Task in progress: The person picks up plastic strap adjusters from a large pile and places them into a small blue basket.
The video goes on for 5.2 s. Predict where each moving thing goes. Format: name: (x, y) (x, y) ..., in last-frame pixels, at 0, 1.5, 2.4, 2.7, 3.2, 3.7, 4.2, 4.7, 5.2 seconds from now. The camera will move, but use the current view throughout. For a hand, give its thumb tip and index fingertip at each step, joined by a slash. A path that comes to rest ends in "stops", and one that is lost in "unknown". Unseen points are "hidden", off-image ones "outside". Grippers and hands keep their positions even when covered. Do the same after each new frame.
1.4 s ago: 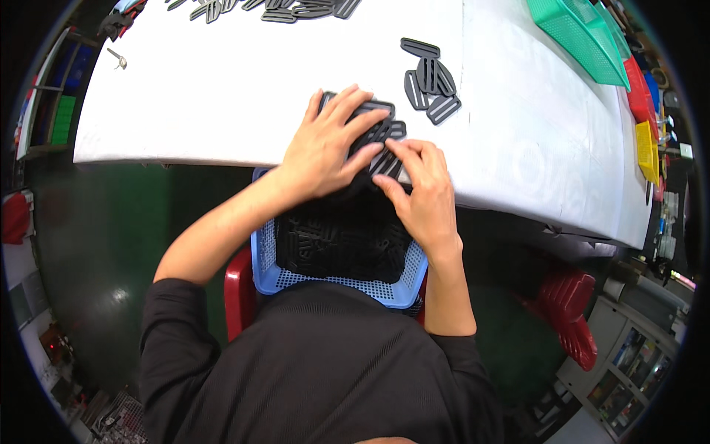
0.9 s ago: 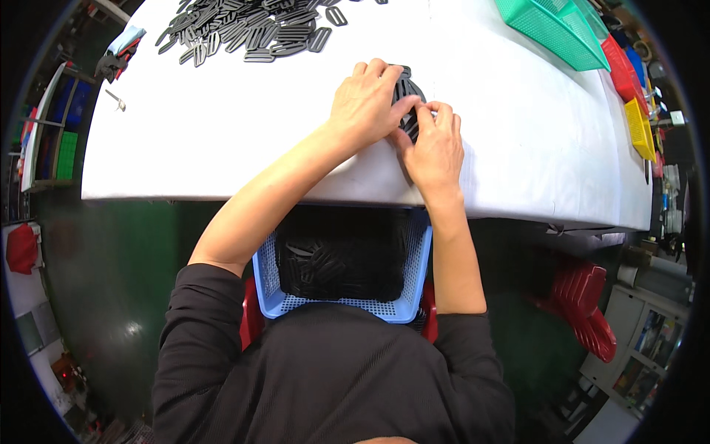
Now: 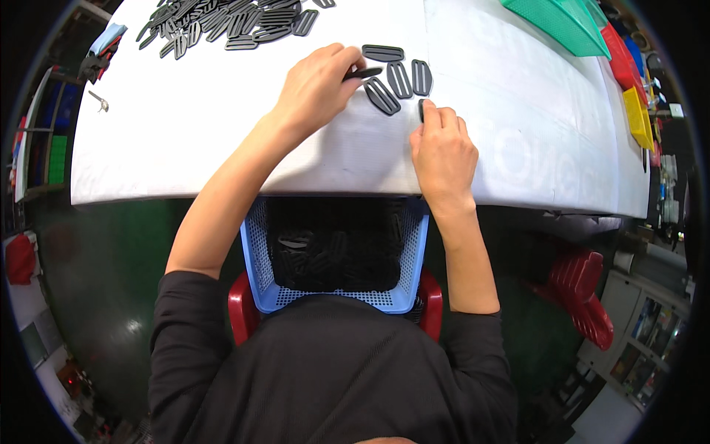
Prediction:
black strap adjuster: (425, 111) (405, 156) stops
black strap adjuster: (363, 73) (352, 118) stops
black strap adjuster: (383, 52) (346, 66) (340, 94) stops
black strap adjuster: (399, 80) (384, 81) (338, 69) stops
black strap adjuster: hidden hidden outside (340, 11) (399, 68) stops
black strap adjuster: hidden hidden hidden hidden hidden (347, 35) (343, 38) (337, 40) (331, 42)
black strap adjuster: hidden hidden hidden hidden hidden (267, 46) (259, 41) (269, 103) (269, 103)
black strap adjuster: hidden hidden hidden hidden hidden (282, 49) (282, 49) (283, 49) (295, 74)
left hand: (359, 88)/(357, 70) (336, 53)/(337, 50) (297, 33)/(294, 25) (292, 22)/(291, 11) (301, 21)/(305, 9) (334, 46)/(341, 32) (266, 48)/(255, 38) (248, 61)/(246, 46) (268, 80)/(267, 66)
right hand: (425, 125)/(430, 106) (385, 83)/(398, 67) (318, 6)/outside (352, 24)/(353, 20) (334, 7)/(327, 3) (328, 6)/(323, 0) (344, 49)/(349, 32) (295, 58)/(295, 39) (295, 18)/(299, 10)

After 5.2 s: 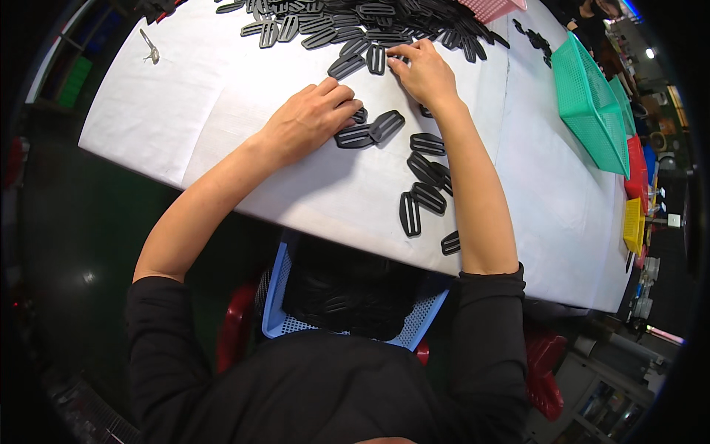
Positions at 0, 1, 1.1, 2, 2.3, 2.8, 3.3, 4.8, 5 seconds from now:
black strap adjuster: (453, 242) (453, 242) (453, 242) (453, 242) (436, 245) hidden hidden hidden hidden
bunch of black strap adjusters: hidden hidden hidden hidden hidden hidden (279, 20) (382, 78) (423, 120)
left hand: (352, 119)/(355, 103) (344, 101)/(351, 87) (346, 103)/(354, 90) (384, 87)/(385, 60) (419, 134)/(418, 115) (382, 253)/(393, 244) (241, 18)/(228, 9) (358, 59)/(357, 50) (390, 79)/(394, 70)
right hand: (392, 62)/(396, 55) (380, 66)/(382, 59) (382, 66)/(382, 60) (443, 114)/(440, 95) (442, 129)/(430, 119) (409, 244)/(399, 234) (453, 169)/(460, 151) (414, 172)/(435, 143) (397, 179)/(412, 151)

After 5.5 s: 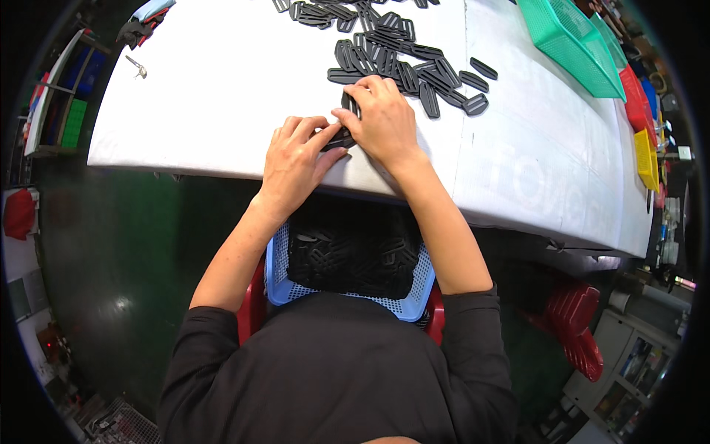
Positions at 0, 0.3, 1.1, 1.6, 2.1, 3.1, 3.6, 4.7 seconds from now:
black strap adjuster: (337, 139) (340, 136) (373, 136) (374, 156) (374, 156) (374, 156) (363, 183) hidden
black strap adjuster: (351, 104) (384, 104) (419, 109) (405, 158) (405, 158) (405, 158) (399, 187) hidden
black strap adjuster: hidden hidden hidden (441, 104) (431, 144) (431, 144) hidden hidden
black strap adjuster: hidden hidden hidden hidden (394, 102) (374, 141) (375, 164) hidden
black strap adjuster: hidden hidden hidden hidden (413, 97) (411, 127) (395, 150) hidden
left hand: (337, 152)/(335, 127) (335, 153)/(341, 127) (360, 151)/(372, 132) (393, 99)/(398, 82) (377, 102)/(385, 92) (381, 69)/(382, 61) (369, 154)/(373, 142) (407, 100)/(410, 90)
right hand: (341, 112)/(351, 97) (374, 124)/(381, 115) (417, 133)/(417, 118) (437, 113)/(443, 98) (421, 113)/(429, 101) (426, 79)/(423, 76) (401, 151)/(402, 139) (458, 96)/(456, 85)

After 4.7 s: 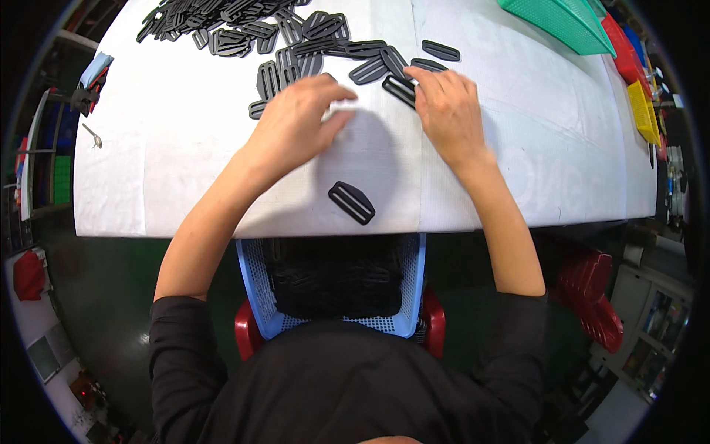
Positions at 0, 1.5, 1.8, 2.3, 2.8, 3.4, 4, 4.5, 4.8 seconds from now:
black strap adjuster: (401, 91) (410, 159) stops
black strap adjuster: hidden (372, 101) (365, 118) stops
black strap adjuster: hidden (426, 81) (425, 71) (438, 118) stops
black strap adjuster: hidden (396, 63) (399, 62) (406, 55) (393, 89) stops
black strap adjuster: (440, 50) (440, 50) (440, 50) (434, 49) (429, 44) (433, 68) stops
black strap adjuster: hidden hidden hidden hidden (315, 91) (315, 91) (325, 88) (336, 110) (336, 110)
black strap adjuster: hidden hidden hidden hidden hidden (268, 76) (288, 190) stops
black strap adjuster: hidden hidden hidden hidden hidden (283, 104) (283, 104) (279, 114) (277, 156)
left hand: (349, 115)/(353, 102) (367, 80)/(367, 78) (397, 66)/(386, 50) (391, 71)/(389, 61) (300, 99)/(297, 83) (268, 90)/(258, 78) (273, 128)/(269, 114) (279, 126)/(269, 107) (273, 160)/(268, 137)
right hand: (414, 93)/(409, 79) (442, 75)/(436, 59) (433, 83)/(431, 65) (445, 58)/(442, 44) (428, 54)/(442, 39) (443, 80)/(439, 61) (334, 99)/(325, 76) (284, 83)/(286, 59) (282, 90)/(292, 63)

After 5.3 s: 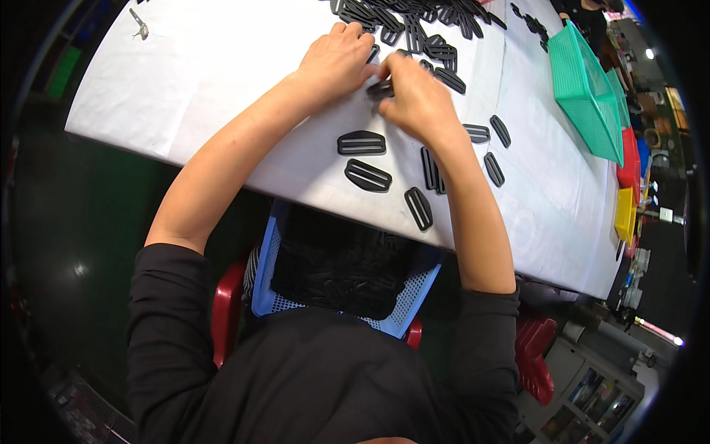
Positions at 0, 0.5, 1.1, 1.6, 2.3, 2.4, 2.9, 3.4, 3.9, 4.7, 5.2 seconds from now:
black strap adjuster: (369, 53) (343, 78) hidden hidden hidden hidden hidden hidden hidden hidden hidden
black strap adjuster: hidden hidden hidden hidden hidden hidden (334, 145) (338, 147) (342, 179) stops
black strap adjuster: hidden hidden hidden hidden hidden hidden (393, 185) (412, 185) (411, 191) (408, 201) (408, 201)
black strap adjuster: hidden hidden hidden hidden hidden hidden (392, 150) (392, 150) (401, 140) (380, 166) (380, 166)
black strap adjuster: hidden hidden hidden hidden hidden hidden (421, 157) (421, 157) (428, 159) (438, 162) (433, 180)
black strap adjuster: hidden hidden hidden hidden hidden hidden (364, 129) (364, 129) (364, 129) (364, 129) (347, 105)
left hand: (369, 63)/(364, 45) (351, 76)/(360, 59) (383, 190)/(395, 168) (341, 50)/(336, 27) (378, 100)/(387, 72) (393, 128)/(408, 102) (342, 139)/(353, 114) (334, 157)/(345, 130) (349, 153)/(351, 140) (345, 110)/(357, 92) (327, 115)/(335, 99)
right hand: (386, 96)/(392, 71) (488, 129)/(498, 113) (391, 202)/(407, 167) (456, 131)/(467, 109) (388, 104)/(397, 73) (409, 132)/(417, 102) (420, 187)/(428, 168) (402, 193)/(415, 177) (380, 151)/(402, 122) (426, 172)/(436, 155) (436, 138)/(446, 125)

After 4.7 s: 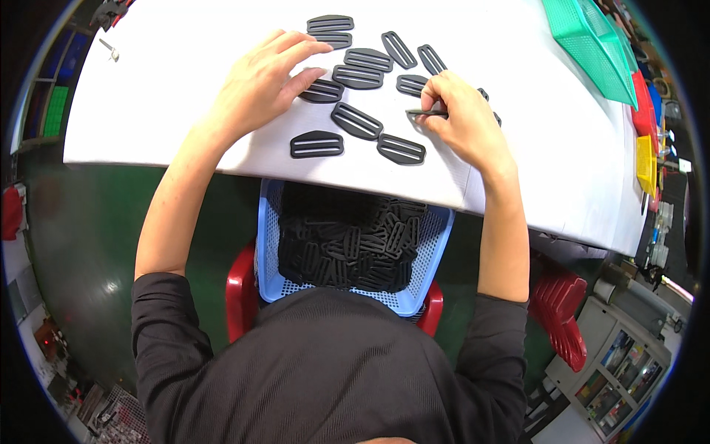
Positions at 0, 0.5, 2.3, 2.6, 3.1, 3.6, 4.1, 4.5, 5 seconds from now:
black strap adjuster: (427, 112) (423, 132) stops
black strap adjuster: (321, 90) (307, 67) (302, 105) stops
black strap adjuster: (415, 85) (425, 76) (427, 96) (427, 96) hidden hidden hidden hidden hidden
black strap adjuster: (330, 23) (330, 23) (337, 21) (330, 23) (309, 37) (309, 37) (309, 37) (309, 37) hidden
black strap adjuster: (476, 107) (476, 107) (476, 107) (475, 107) (475, 107) (489, 86) (488, 88) (488, 88) (481, 80)
black strap adjuster: (488, 133) (488, 133) (488, 133) (488, 133) (488, 133) (488, 133) (496, 133) (492, 137) (472, 133)
black strap adjuster: outside outside outside outside outside outside outside outside (350, 11)
left hand: (315, 75)/(324, 53) (299, 84)/(303, 66) (331, 29)/(331, 16) (322, 23)/(327, 17) (449, 114)/(457, 88) (443, 99)/(465, 81) (352, 0)/outside outside (342, 22)/outside
right hand: (419, 126)/(426, 107) (425, 88)/(434, 74) (433, 50)/(443, 45) (433, 55)/(434, 44) (465, 114)/(473, 90) (500, 90)/(498, 74) (490, 148)/(490, 121) (487, 137)/(492, 114) (462, 87)/(480, 62)

